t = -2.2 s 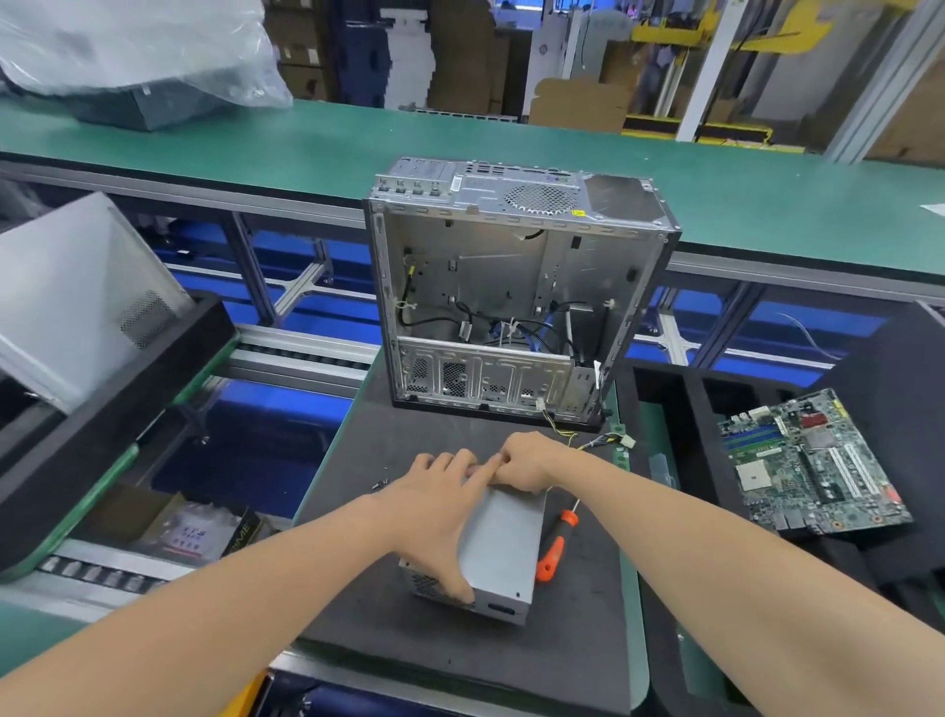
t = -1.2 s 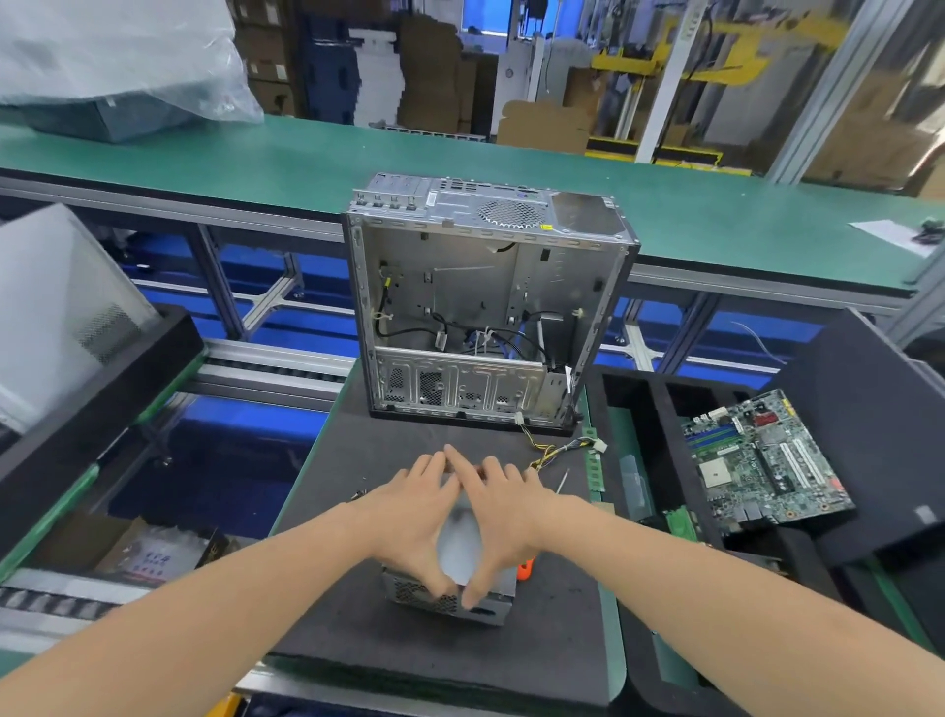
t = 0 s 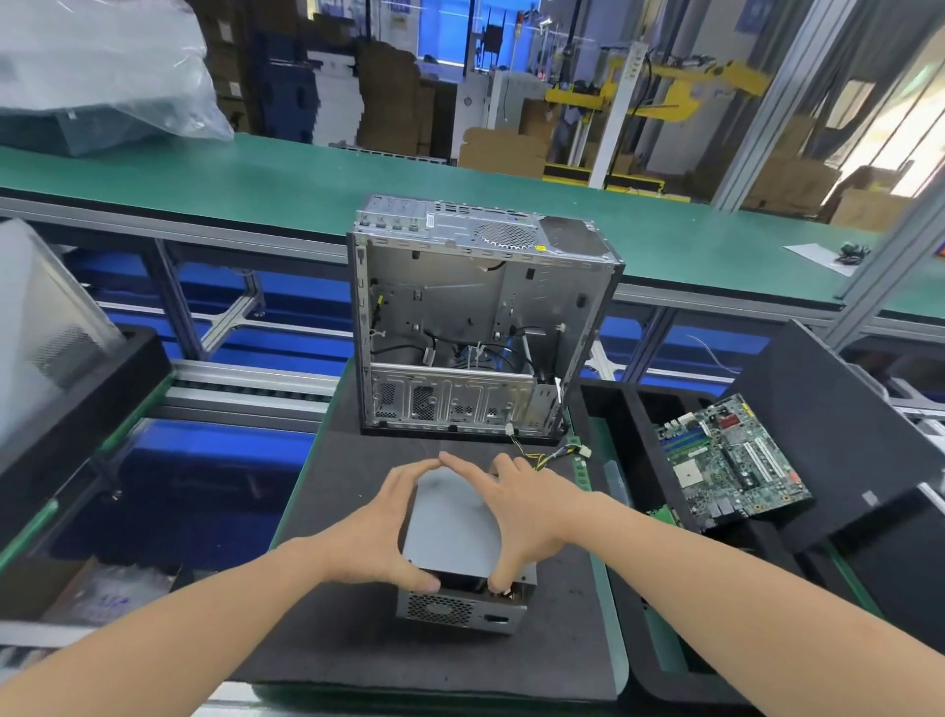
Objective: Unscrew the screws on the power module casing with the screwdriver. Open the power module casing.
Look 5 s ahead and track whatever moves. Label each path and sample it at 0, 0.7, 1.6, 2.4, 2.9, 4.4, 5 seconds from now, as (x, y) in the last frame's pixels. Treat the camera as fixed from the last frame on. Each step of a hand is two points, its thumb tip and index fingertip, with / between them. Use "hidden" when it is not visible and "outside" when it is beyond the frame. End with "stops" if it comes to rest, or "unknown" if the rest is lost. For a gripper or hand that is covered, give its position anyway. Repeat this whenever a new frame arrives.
grey metal power supply cover: (458, 528) (459, 529) (450, 504) (477, 416) (467, 409) (321, 440) (310, 452)
power supply base with circuit board: (464, 599) (462, 600) (468, 589) (483, 566) (480, 558) stops
left hand: (436, 589)/(441, 463) (421, 613)/(422, 454) (421, 607)/(427, 481) (466, 608)/(426, 477) (426, 428)/(408, 390) (279, 410)/(287, 425) (271, 422)/(268, 444)
right hand: (495, 587)/(445, 449) (494, 593)/(444, 461) (484, 563)/(446, 436) (504, 433)/(495, 397) (497, 390)/(475, 415) (359, 492)/(368, 490) (347, 512)/(359, 506)

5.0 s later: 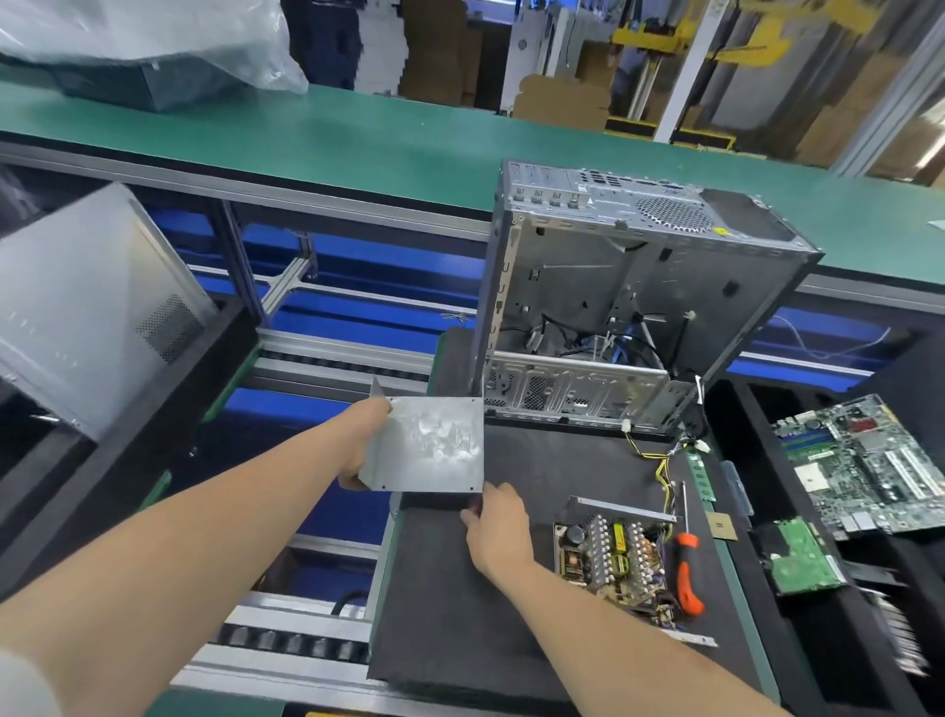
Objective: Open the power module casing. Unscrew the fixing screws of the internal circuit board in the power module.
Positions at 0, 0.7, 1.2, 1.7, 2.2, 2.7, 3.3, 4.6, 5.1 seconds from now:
grey metal power supply cover: (428, 444) (444, 448) (483, 467) (487, 475) stops
power supply base with circuit board: (622, 566) (622, 566) (622, 566) (622, 566) (622, 566) (624, 581) (653, 593) (634, 592) (634, 592)
orange and black screwdriver: (687, 566) (687, 566) (687, 566) (687, 566) (687, 566) (696, 577) (738, 510) (602, 476) (602, 489)
bunch of small screws: (474, 506) hidden hidden hidden (489, 555) stops
left hand: (391, 411)/(386, 433) (406, 422)/(392, 444) (446, 438)/(435, 450) (439, 442)/(428, 445) (539, 414)/(560, 410) (624, 496)/(610, 503) (624, 499)/(592, 528) (527, 543)/(557, 546) (526, 542)/(554, 547)
right hand: (469, 508)/(477, 501) (481, 515)/(484, 519) (483, 537)/(483, 530) (485, 535)/(483, 533) (537, 456)/(534, 446) (705, 540)/(720, 530) (737, 514)/(747, 501) (590, 489)/(596, 478) (588, 495)/(597, 481)

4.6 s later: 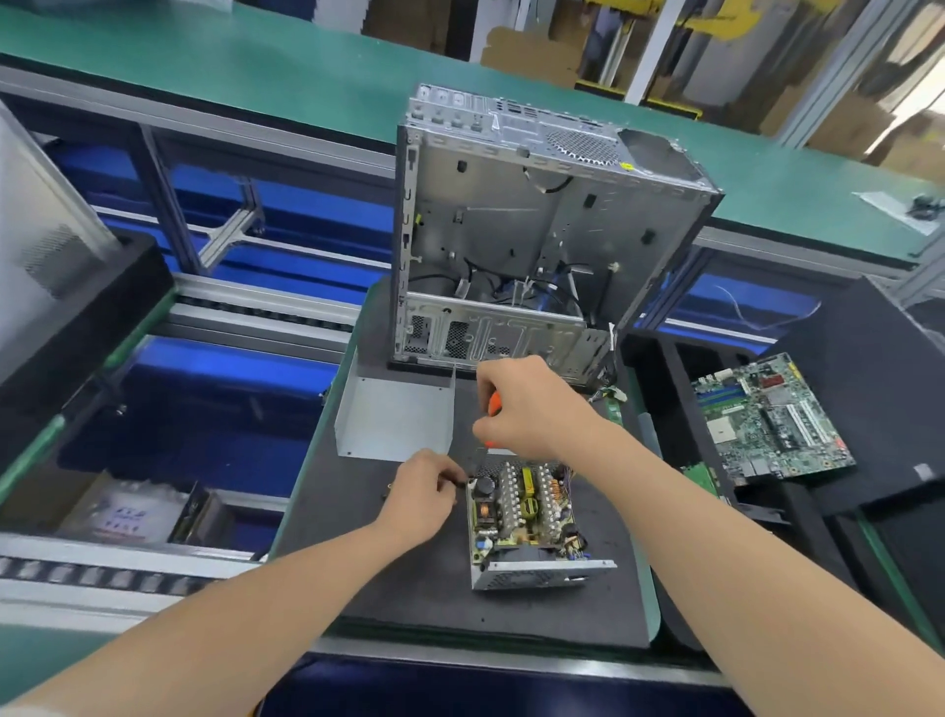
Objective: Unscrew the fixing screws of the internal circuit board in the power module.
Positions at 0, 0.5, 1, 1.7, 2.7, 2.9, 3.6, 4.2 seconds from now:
orange and black screwdriver: (495, 409) (498, 425) (498, 424) (494, 418) (493, 434) (493, 437) (486, 426) (481, 428)
left hand: (435, 483)/(463, 486) (434, 483)/(463, 488) (435, 484)/(459, 480) (434, 484)/(458, 478) (445, 458)/(477, 424) (467, 449)/(486, 437) (508, 452)/(496, 423) (501, 461)/(487, 449)
right hand: (484, 423)/(489, 411) (483, 429)/(493, 416) (482, 427)/(493, 412) (479, 424)/(488, 409) (485, 434)/(489, 424) (501, 433)/(490, 435) (482, 404)/(503, 407) (475, 438)/(479, 421)

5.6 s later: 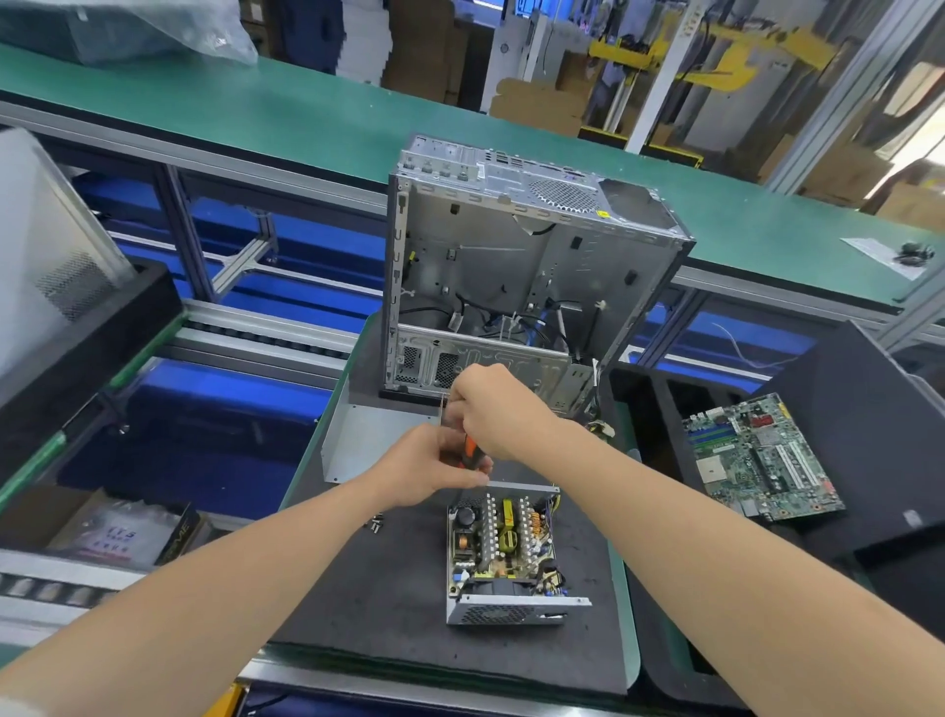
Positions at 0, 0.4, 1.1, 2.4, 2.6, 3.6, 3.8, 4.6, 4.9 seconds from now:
left hand: (484, 478)/(484, 469) (484, 477)/(476, 469) (483, 481)/(485, 468) (482, 484)/(466, 475) (485, 483)/(478, 474) (483, 486)/(480, 470) (479, 483)/(475, 467) (477, 486)/(477, 467) (476, 483)/(470, 471)
right hand: (462, 406)/(462, 418) (459, 444)/(471, 441) (451, 430)/(485, 442) (473, 467)/(463, 457) (427, 416)/(477, 415) (465, 439)/(478, 436) (478, 455)/(469, 448) (464, 438)/(492, 446) (472, 471)/(459, 452)

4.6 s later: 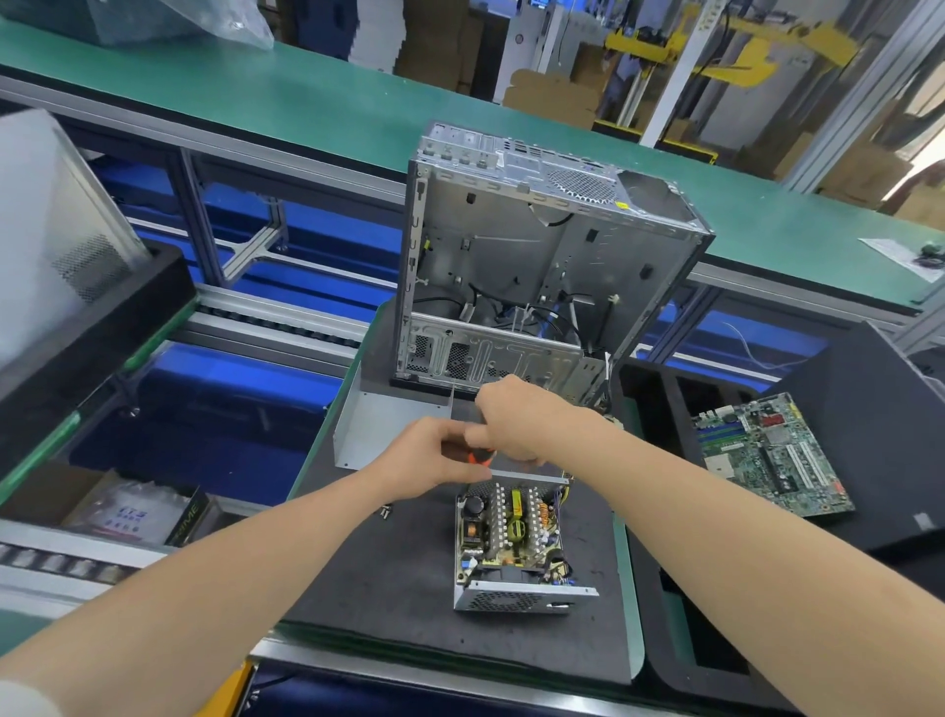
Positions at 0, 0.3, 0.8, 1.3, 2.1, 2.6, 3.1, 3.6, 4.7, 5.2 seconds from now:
orange and black screwdriver: (475, 452) (474, 442) (468, 450) (478, 443) (486, 453) (485, 453) (480, 453) (478, 454) (471, 424) (486, 419)
left hand: (488, 475)/(488, 456) (487, 472)/(481, 460) (495, 475)/(489, 456) (488, 475)/(474, 465) (423, 475)/(463, 449) (446, 470)/(472, 455) (463, 471)/(478, 459) (462, 472)/(478, 460) (468, 451)/(483, 440) (472, 448)/(480, 436)
right hand: (476, 427)/(504, 436) (484, 459)/(471, 440) (456, 410)/(491, 424) (484, 463)/(470, 447) (497, 450)/(492, 462) (494, 446)/(489, 455) (485, 448)/(481, 449) (484, 445)/(484, 449) (450, 429)/(475, 428) (462, 425)/(479, 424)

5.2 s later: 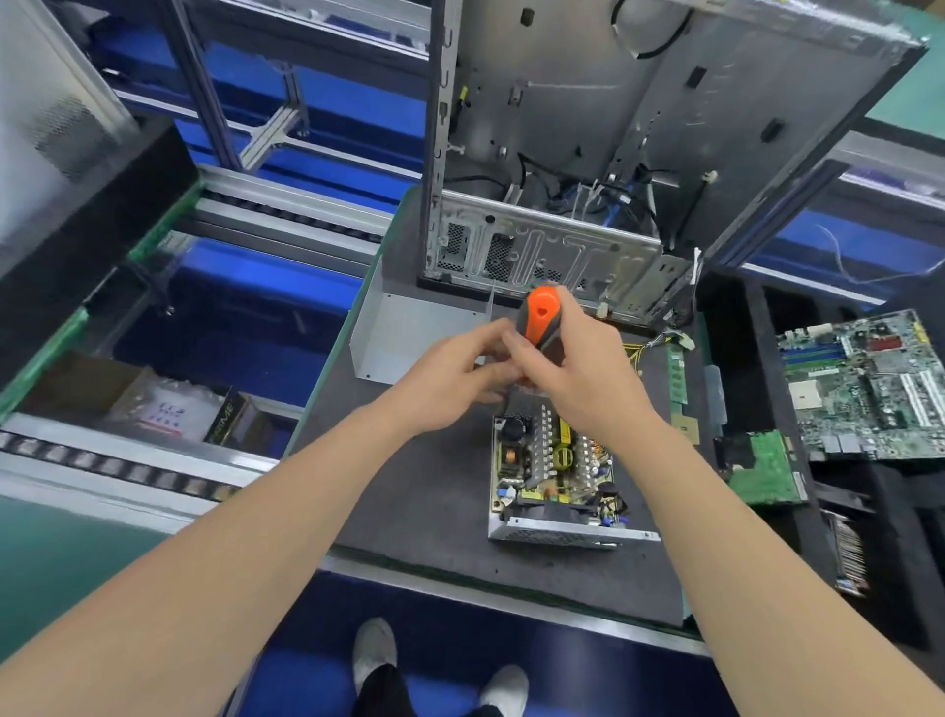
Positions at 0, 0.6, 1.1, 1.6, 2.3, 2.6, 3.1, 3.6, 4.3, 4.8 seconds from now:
orange and black screwdriver: (536, 328) (536, 334) (541, 341) (527, 346) (534, 380) (528, 372) (513, 353) (520, 357) (516, 373) (504, 366)
left hand: (516, 363)/(527, 350) (515, 371)/(522, 356) (524, 381)/(516, 374) (537, 389)/(538, 360) (526, 387)/(536, 379) (526, 392)/(535, 378) (528, 391)/(533, 383) (528, 387)/(536, 375) (531, 390)/(530, 380) (528, 389)/(524, 381)
right hand: (506, 335)/(528, 335) (507, 345)/(534, 348) (510, 359)/(539, 360) (520, 344)/(544, 348) (481, 316)/(538, 342) (536, 353)/(541, 351) (499, 370)/(514, 338) (541, 364)/(527, 356) (509, 338)/(538, 348) (509, 376)/(506, 355)

